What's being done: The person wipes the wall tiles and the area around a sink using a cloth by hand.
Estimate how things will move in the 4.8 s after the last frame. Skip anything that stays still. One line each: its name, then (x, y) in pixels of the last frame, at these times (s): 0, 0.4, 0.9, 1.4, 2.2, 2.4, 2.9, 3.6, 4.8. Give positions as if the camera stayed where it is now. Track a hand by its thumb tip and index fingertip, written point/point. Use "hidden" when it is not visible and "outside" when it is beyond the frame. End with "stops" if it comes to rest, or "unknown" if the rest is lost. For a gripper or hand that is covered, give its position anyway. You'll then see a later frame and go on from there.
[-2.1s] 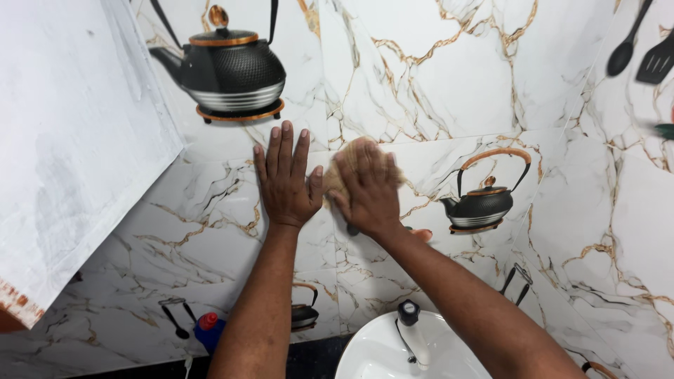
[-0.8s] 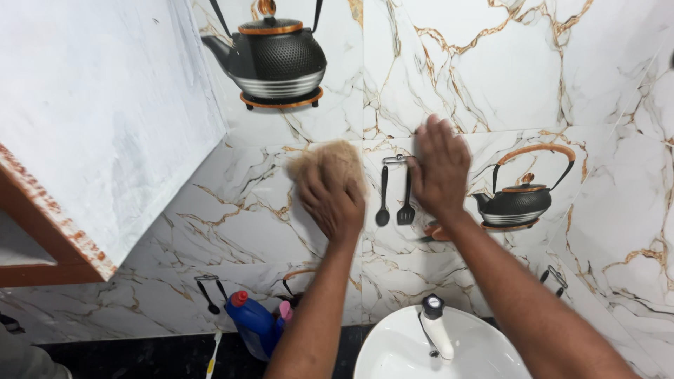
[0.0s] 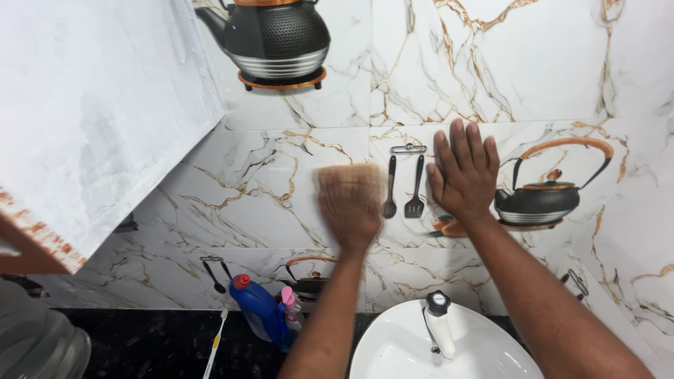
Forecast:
tan cleaning cloth: (350, 184) (289, 177) (360, 234) (393, 149) (462, 155) (470, 156) (453, 230) (518, 146) (473, 212)
left hand: (371, 193)/(352, 169) (314, 178)/(283, 160) (376, 245)/(374, 221) (415, 162)/(416, 128) (479, 183)/(499, 152) (493, 183)/(509, 149) (458, 281)/(472, 238) (444, 167)/(459, 136) (449, 167)/(463, 136)
right hand: (432, 163)/(439, 133) (436, 177)/(444, 149) (437, 181)/(443, 155) (445, 182)/(460, 167) (515, 230)/(510, 223) (523, 221)/(517, 216) (477, 248)/(473, 248) (495, 146)/(518, 137) (472, 204)/(486, 212)

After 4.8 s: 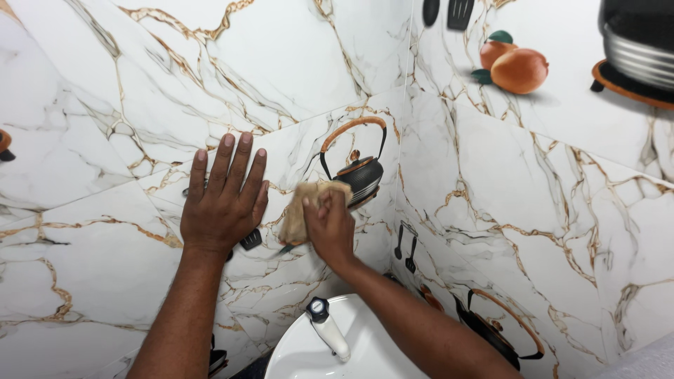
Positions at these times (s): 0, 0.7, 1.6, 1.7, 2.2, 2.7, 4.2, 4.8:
tan cleaning cloth: (312, 208) (300, 154) (374, 186) (386, 205) (451, 242) (584, 205) (596, 174) (453, 102)
left hand: (265, 181)/(261, 147) (257, 181)/(255, 147) (255, 177)/(252, 142) (257, 178)/(255, 143) (427, 224)/(396, 216) (604, 242)/(549, 199) (635, 215)/(609, 168) (477, 121)/(453, 83)
right hand: (307, 202)/(322, 203) (284, 183)/(288, 155) (373, 202)/(379, 181) (392, 208)/(391, 191) (478, 233)/(454, 220) outside outside outside

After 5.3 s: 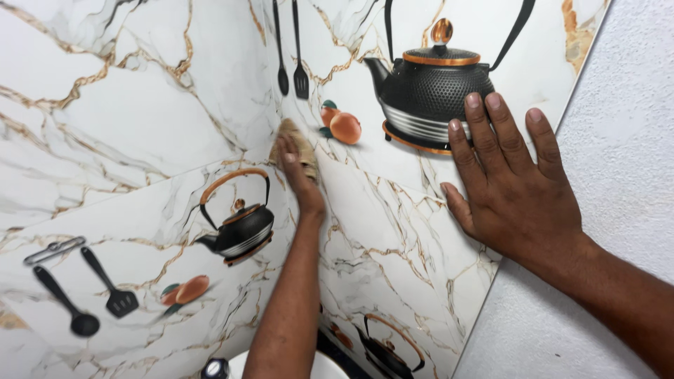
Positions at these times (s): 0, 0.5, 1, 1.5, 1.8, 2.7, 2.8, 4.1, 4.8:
tan cleaning cloth: (294, 151) (316, 213) (323, 172) (361, 202) (305, 169) (340, 267) (360, 263) (324, 174) (424, 247)
left hand: (288, 154)/(281, 133) (329, 222)/(308, 202) (342, 188)/(321, 161) (383, 219)/(371, 186) (321, 181)/(304, 156) (351, 272)/(330, 257) (378, 277)/(356, 253) (346, 187)/(325, 159) (455, 272)/(449, 235)
right hand: (449, 191)/(458, 124) (438, 194)/(434, 150) (430, 211)/(430, 180) (432, 219)/(430, 185) (433, 220)/(429, 186) (426, 216)/(427, 185) (428, 217)/(429, 184) (434, 207)/(425, 190) (473, 167)/(472, 172)

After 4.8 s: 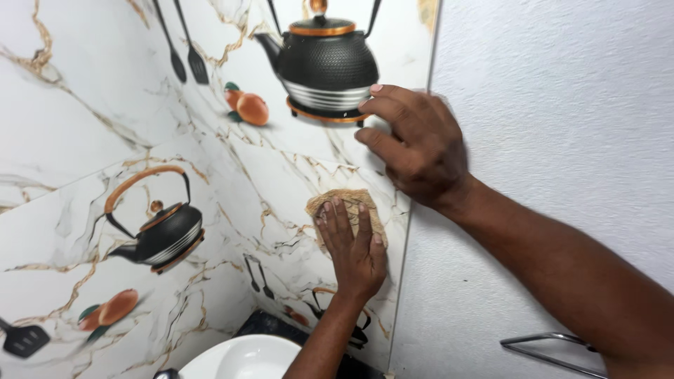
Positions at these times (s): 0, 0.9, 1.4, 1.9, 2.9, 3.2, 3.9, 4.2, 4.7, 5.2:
tan cleaning cloth: (345, 216) (352, 269) (277, 227) (310, 265) (269, 269) (243, 263) (307, 297) (296, 287) (287, 284) (350, 316)
left hand: (377, 233)/(365, 200) (379, 288)/(368, 263) (299, 239)/(275, 218) (335, 276)/(310, 257) (281, 267)/(261, 262) (249, 259)/(231, 259) (322, 292)/(298, 285) (312, 285)/(287, 278) (306, 279)/(280, 276) (380, 326)/(349, 306)
right hand: (365, 131)/(366, 136) (371, 144)/(367, 149) (342, 182)/(343, 170) (346, 215)/(338, 202) (336, 271)/(328, 237) (352, 297)/(345, 277) (357, 295)/(346, 276) (351, 292)/(345, 273) (362, 294)/(354, 285) (391, 304)/(393, 284)

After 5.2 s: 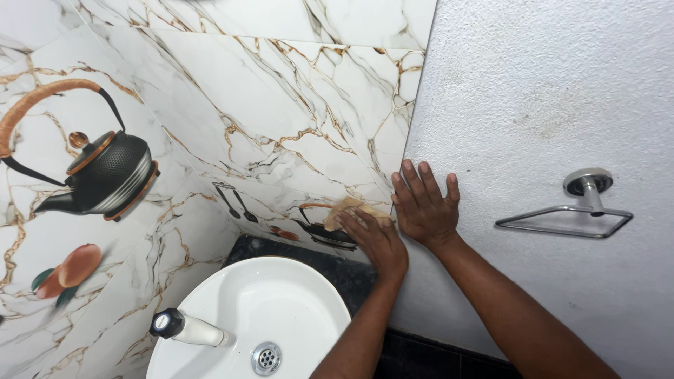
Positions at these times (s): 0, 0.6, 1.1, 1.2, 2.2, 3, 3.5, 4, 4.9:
tan cleaning cloth: (354, 215) (360, 214) (258, 191) (245, 189) (246, 212) (294, 229) (281, 218) (320, 236) (342, 221)
left hand: (386, 217)/(351, 206) (391, 220)/(360, 206) (271, 187)/(251, 188) (257, 182)/(237, 184) (244, 201)/(240, 203) (293, 221)/(296, 233) (284, 214)/(274, 219) (316, 232)/(314, 240) (358, 224)/(331, 216)

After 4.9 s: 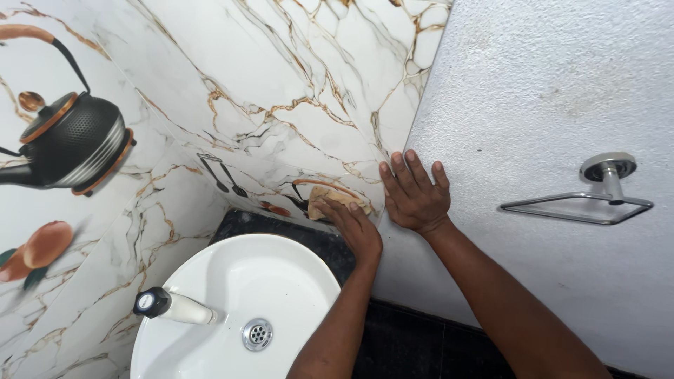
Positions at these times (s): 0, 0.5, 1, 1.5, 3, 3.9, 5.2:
tan cleaning cloth: (335, 202) (336, 200) (346, 230) (343, 226) (367, 196) (349, 229) (252, 166)
left hand: (352, 204)/(323, 197) (318, 204)/(320, 207) (319, 229)/(324, 228) (319, 227)/(324, 229) (321, 207)/(320, 205) (295, 225)/(304, 219) (253, 229)/(250, 232)
right hand: (390, 185)/(383, 160) (346, 211)/(333, 195) (345, 244)/(334, 236) (361, 235)/(349, 208) (369, 211)/(359, 181) (349, 251)/(334, 237) (263, 188)/(229, 173)

